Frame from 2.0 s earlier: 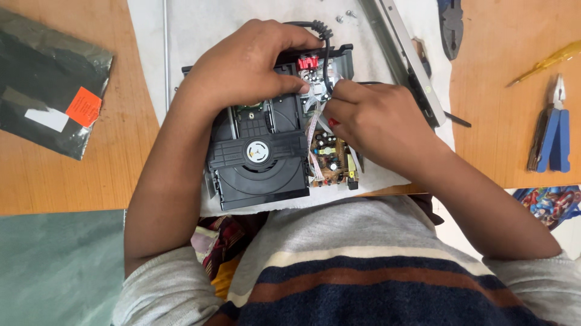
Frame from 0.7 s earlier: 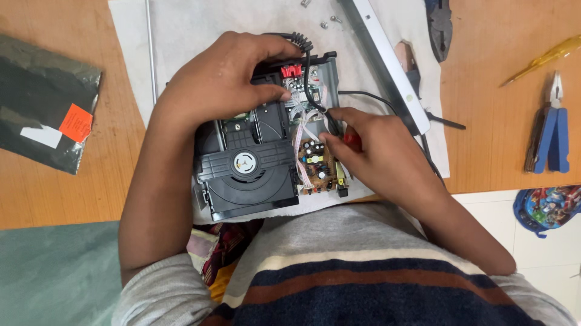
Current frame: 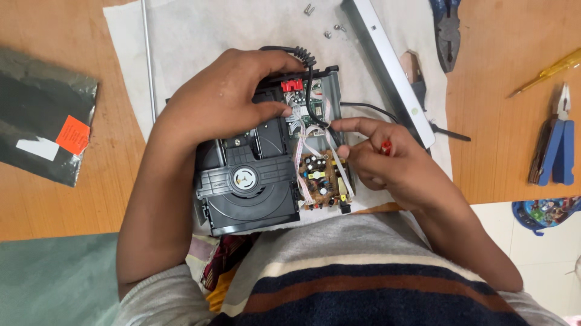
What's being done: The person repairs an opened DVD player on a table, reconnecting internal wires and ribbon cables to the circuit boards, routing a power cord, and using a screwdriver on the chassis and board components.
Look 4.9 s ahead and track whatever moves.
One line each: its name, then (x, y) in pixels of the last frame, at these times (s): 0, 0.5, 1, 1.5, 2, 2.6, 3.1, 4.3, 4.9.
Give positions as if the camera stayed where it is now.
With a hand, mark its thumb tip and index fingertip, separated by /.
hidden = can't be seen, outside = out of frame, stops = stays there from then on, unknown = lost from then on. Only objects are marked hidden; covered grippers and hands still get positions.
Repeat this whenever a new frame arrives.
opened DVD player: (265, 152) (267, 153) (246, 160) (128, 199) (122, 195) (184, 200) (253, 169) (264, 151) (266, 161)
small red screwdriver: (386, 148) (381, 146) (374, 187) (272, 157) (246, 186) (274, 205) (343, 153) (357, 133) (370, 126)
left hand: (286, 111)/(298, 66) (283, 111)/(302, 53) (207, 103)/(273, 53) (14, 99)/(204, 77) (40, 135)/(201, 89) (106, 144)/(225, 88) (307, 110)/(286, 75) (321, 112)/(289, 68) (295, 113)/(277, 92)
right hand: (347, 157)/(333, 133) (353, 151)/(349, 126) (325, 190)/(304, 128) (217, 179)/(205, 145) (178, 193)/(192, 157) (219, 190)/(237, 163) (300, 160)/(292, 145) (331, 136)/(336, 150) (336, 144)/(361, 141)

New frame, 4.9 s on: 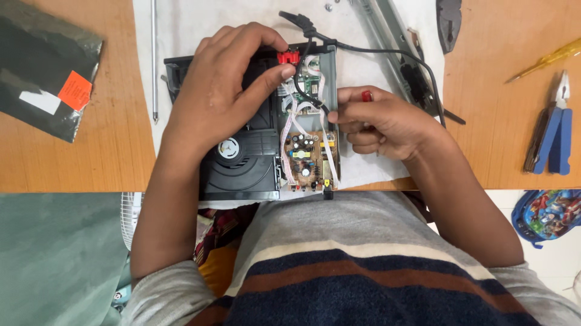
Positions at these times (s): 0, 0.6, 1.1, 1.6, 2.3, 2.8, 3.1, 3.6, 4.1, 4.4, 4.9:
small red screwdriver: (367, 98) (367, 99) (399, 110) (339, 127) (323, 128) (322, 138) (323, 140) (323, 142) (316, 136) hidden hidden
left hand: (292, 73)/(275, 52) (290, 76)/(269, 59) (291, 94)/(270, 57) (299, 107)/(283, 38) (295, 108)/(284, 39) (304, 116)/(291, 42) (303, 117)/(293, 45) (302, 115)/(292, 49) (304, 114)/(291, 52) (305, 111)/(295, 44) (320, 94)/(295, 54)
right hand: (333, 116)/(357, 113) (335, 117)/(338, 117) (374, 92)/(371, 90) (336, 134)/(332, 116) (324, 140)/(325, 126) (315, 143)/(323, 131) (314, 141)/(325, 134) (314, 140)/(324, 137) (314, 143)/(324, 141) (319, 149)/(321, 145) (314, 160)/(312, 147)

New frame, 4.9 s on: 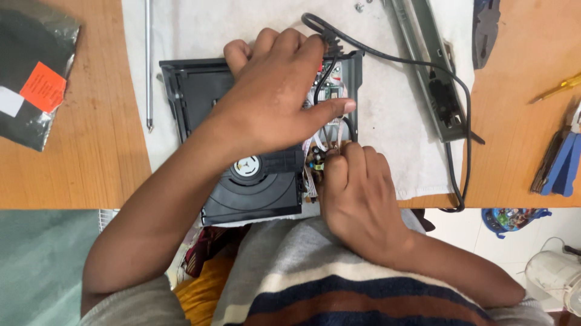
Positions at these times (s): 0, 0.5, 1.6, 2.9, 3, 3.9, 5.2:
opened DVD player: (271, 138) (270, 136) (277, 139) (287, 147) (288, 147) (286, 142) (279, 141)
small red screwdriver: hidden hidden (412, 125) hidden hidden (437, 143) (348, 183)
left hand: (345, 109)/(318, 59) (342, 126)/(319, 54) (326, 43)/(293, 56) (315, 14)/(315, 38) (317, 16)/(315, 37) (335, 79)/(311, 62) (312, 78)/(309, 60)
right hand: (332, 178)/(332, 167) (335, 177)/(335, 164) (381, 126)/(402, 128) (345, 151)/(346, 122) (345, 151)/(346, 126) (422, 149)/(435, 137) (335, 183)/(344, 180)

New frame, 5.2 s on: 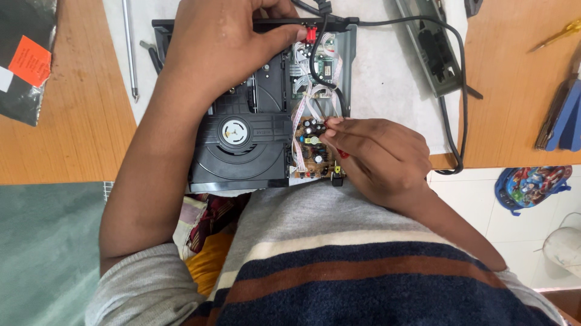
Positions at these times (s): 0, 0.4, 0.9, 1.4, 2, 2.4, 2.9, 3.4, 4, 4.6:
small red screwdriver: (335, 140) (331, 142) (329, 142) (329, 143) (390, 141) (382, 114) (384, 102) (377, 99) (369, 96) (395, 128)
left hand: (293, 35)/(290, 16) (294, 33)/(288, 18) (295, 34)/(288, 20) (300, 43)/(286, 9) (327, 80)/(344, 74) (326, 88)/(351, 25) (339, 58)/outside (344, 35)/outside (354, 37)/(320, 2) (319, 89)/(352, 23)
right hand: (323, 142)/(330, 137) (323, 140)/(327, 138) (322, 141)/(325, 137) (322, 140)/(325, 136) (375, 132)/(388, 127) (359, 112)/(359, 101) (363, 109)/(352, 100) (333, 119)/(327, 104) (355, 103)/(345, 97) (384, 131)/(401, 114)

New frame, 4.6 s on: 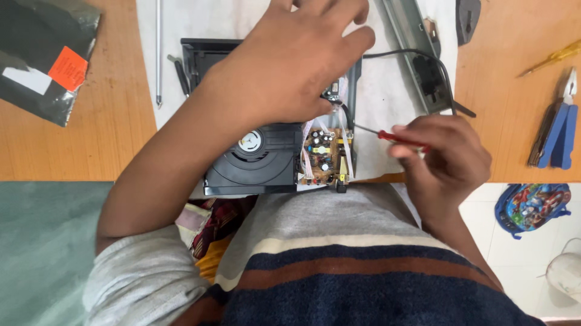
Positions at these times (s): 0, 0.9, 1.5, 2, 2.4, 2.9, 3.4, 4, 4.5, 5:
small red screwdriver: (396, 139) (344, 149) (341, 151) (340, 153) (337, 154) (331, 157) (331, 154) (338, 152) (337, 152) (326, 154)
left hand: (326, 103)/(359, 45) (325, 96)/(367, 41) (318, 103)/(362, 42) (317, 104)/(363, 41) (316, 104)/(363, 41) (360, 94)/(361, 47) (373, 62)/(357, 46) (358, 82)/(358, 42) (353, 86)/(356, 42) (358, 85)/(358, 45)
right hand: (386, 141)/(401, 127) (325, 152)/(340, 141) (321, 156)/(339, 148) (319, 157)/(338, 149) (317, 156)/(334, 147) (315, 149)/(326, 141) (315, 143)/(330, 139) (317, 148)/(337, 147) (317, 146)/(336, 143) (317, 141)/(329, 134)

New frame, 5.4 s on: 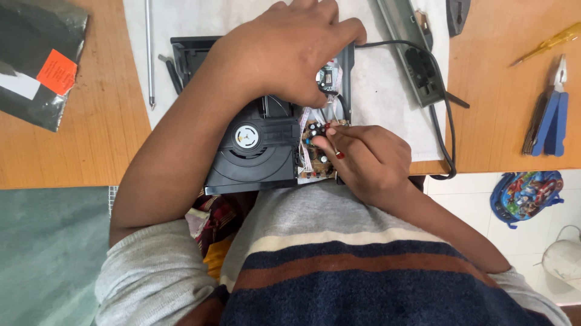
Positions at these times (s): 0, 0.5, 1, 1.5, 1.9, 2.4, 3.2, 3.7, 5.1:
small red screwdriver: (335, 146) (339, 150) (337, 146) (337, 146) (337, 146) (333, 148) (327, 138) (332, 134) (374, 79)
right hand: (315, 142)/(334, 138) (317, 145)/(337, 141) (315, 143)/(335, 136) (315, 141)/(335, 137) (315, 141)/(336, 138) (316, 138)/(331, 135) (315, 133)/(326, 128) (322, 141)/(333, 131) (346, 103)/(360, 76)

